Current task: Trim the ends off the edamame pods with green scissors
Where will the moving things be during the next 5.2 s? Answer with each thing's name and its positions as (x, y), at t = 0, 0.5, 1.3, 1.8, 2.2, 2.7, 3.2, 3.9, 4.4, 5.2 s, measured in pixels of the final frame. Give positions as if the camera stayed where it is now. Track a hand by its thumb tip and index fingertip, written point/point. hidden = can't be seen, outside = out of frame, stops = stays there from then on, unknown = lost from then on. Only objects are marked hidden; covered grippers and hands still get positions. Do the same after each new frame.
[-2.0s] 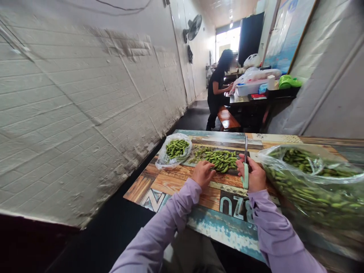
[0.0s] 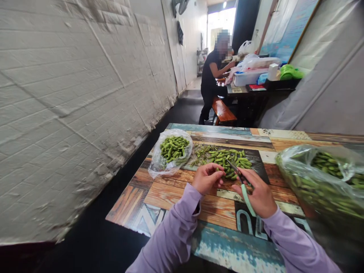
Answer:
green-handled scissors: (242, 184) (237, 186) (239, 188) (240, 183) (241, 183) (241, 182) (238, 186) (238, 188) (249, 179) (246, 178)
green edamame pod: (221, 171) (221, 173) (223, 174) (223, 170) (220, 166) (219, 169) (218, 172) (217, 172) (211, 165) hidden
left hand: (226, 172)/(223, 171) (226, 172)/(224, 169) (229, 175)/(230, 175) (226, 173)/(224, 171) (217, 166)/(214, 164) (222, 170)/(218, 168) (226, 173)/(224, 171) (226, 174)/(226, 174) (213, 164)/(212, 163) (226, 168)/(224, 167)
right hand: (235, 185)/(236, 169) (232, 189)/(230, 170) (233, 190)/(229, 173) (234, 186)/(233, 171) (235, 184)/(235, 170) (234, 184)/(234, 169) (232, 189)/(230, 172) (232, 191)/(228, 173) (241, 177)/(242, 165) (239, 179)/(240, 167)

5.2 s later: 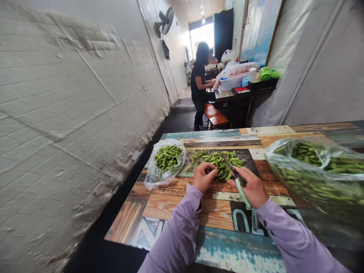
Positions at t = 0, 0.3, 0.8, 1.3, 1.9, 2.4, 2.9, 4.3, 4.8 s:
green-handled scissors: (237, 178) (233, 182) (231, 185) (232, 185) (231, 186) (234, 182) (231, 183) stops
right hand: (230, 179)/(230, 168) (228, 184)/(226, 171) (226, 189)/(223, 173) (226, 190)/(222, 172) (226, 191)/(222, 175) (228, 184)/(226, 171) (226, 188)/(223, 172) (226, 188)/(223, 174) (226, 190)/(222, 172)

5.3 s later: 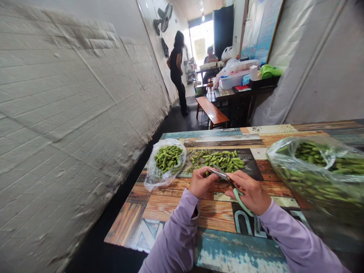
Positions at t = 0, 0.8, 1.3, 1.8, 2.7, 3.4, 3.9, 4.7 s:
green-handled scissors: (234, 187) (241, 178) (239, 179) (239, 180) (235, 184) (233, 186) (234, 186) (238, 181)
green edamame pod: (212, 174) (202, 170) hidden hidden hidden hidden hidden hidden
left hand: (219, 175)/(218, 174) (204, 167)/(201, 164) (210, 168)/(213, 169) (214, 175)/(215, 174) (218, 172)/(217, 171) (222, 175)/(222, 174) (223, 176)/(223, 175) (215, 170)/(213, 169)
right hand: (228, 192)/(224, 176) (234, 179)/(233, 167) (232, 182)/(232, 170) (232, 182)/(231, 170) (229, 188)/(226, 173) (227, 190)/(224, 173) (227, 189)/(224, 174) (232, 183)/(230, 170)

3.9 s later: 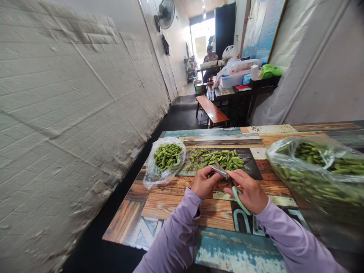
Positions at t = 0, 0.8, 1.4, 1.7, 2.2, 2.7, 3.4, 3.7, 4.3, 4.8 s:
green-handled scissors: (233, 185) (237, 180) (233, 183) (234, 183) (234, 183) (243, 177) stops
green edamame pod: (217, 173) (211, 166) (210, 168) (212, 169) (211, 168) (202, 171) hidden hidden hidden hidden
green edamame pod: hidden hidden hidden hidden hidden hidden (216, 174) (210, 169) (226, 177) (228, 177)
left hand: (223, 174)/(223, 174) (215, 168)/(213, 168) (213, 167)/(209, 167) (216, 169)/(213, 169) (215, 168)/(212, 168) (202, 162)/(203, 163) (215, 178)/(217, 178) (214, 168)/(214, 172) (224, 179)/(223, 178) (226, 178)/(225, 180)
right hand: (227, 188)/(224, 173) (231, 181)/(230, 169) (227, 187)/(226, 171) (228, 187)/(226, 171) (228, 187)/(226, 173) (235, 177)/(234, 164) (232, 179)/(232, 166) (233, 179)/(232, 167) (232, 179)/(231, 169) (233, 180)/(231, 170)

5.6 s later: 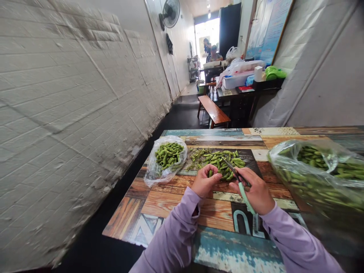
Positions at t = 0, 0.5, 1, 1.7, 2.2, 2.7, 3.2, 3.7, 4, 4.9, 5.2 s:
green-handled scissors: (239, 181) (234, 186) (234, 186) (235, 184) (234, 185) (235, 185) (242, 178) (240, 180) stops
green edamame pod: (218, 173) (216, 173) (217, 173) (212, 169) (217, 173) (216, 173) (208, 170) hidden hidden hidden hidden
left hand: (223, 175)/(217, 175) (223, 176)/(219, 177) (223, 175)/(219, 177) (213, 167)/(210, 168) (219, 170)/(217, 172) (220, 172)/(217, 174) (209, 165)/(209, 166) (221, 178)/(221, 178) (215, 174)/(216, 177) (234, 188)/(229, 188) (232, 185)/(226, 187)
right hand: (233, 183)/(232, 170) (228, 190)/(225, 174) (229, 190)/(224, 176) (228, 187)/(227, 172) (228, 189)/(226, 173) (228, 188)/(226, 173) (234, 179)/(234, 167) (233, 180)/(233, 168) (233, 180)/(232, 169) (231, 183)/(228, 172) (232, 182)/(230, 171)

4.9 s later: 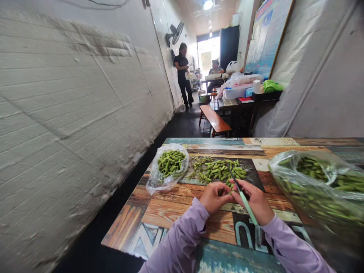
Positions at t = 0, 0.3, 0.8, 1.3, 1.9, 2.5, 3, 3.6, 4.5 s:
green edamame pod: (229, 189) (230, 188) (220, 179) (219, 183) (218, 183) (215, 178) (215, 179) (219, 182) (215, 177)
left hand: (236, 198)/(231, 198) (234, 195)/(228, 196) (222, 180)/(219, 183) (224, 184)/(225, 186) (225, 184)/(224, 186) (218, 177)/(216, 177) (218, 177)/(216, 178) (221, 180)/(219, 181) (217, 178)/(214, 176)

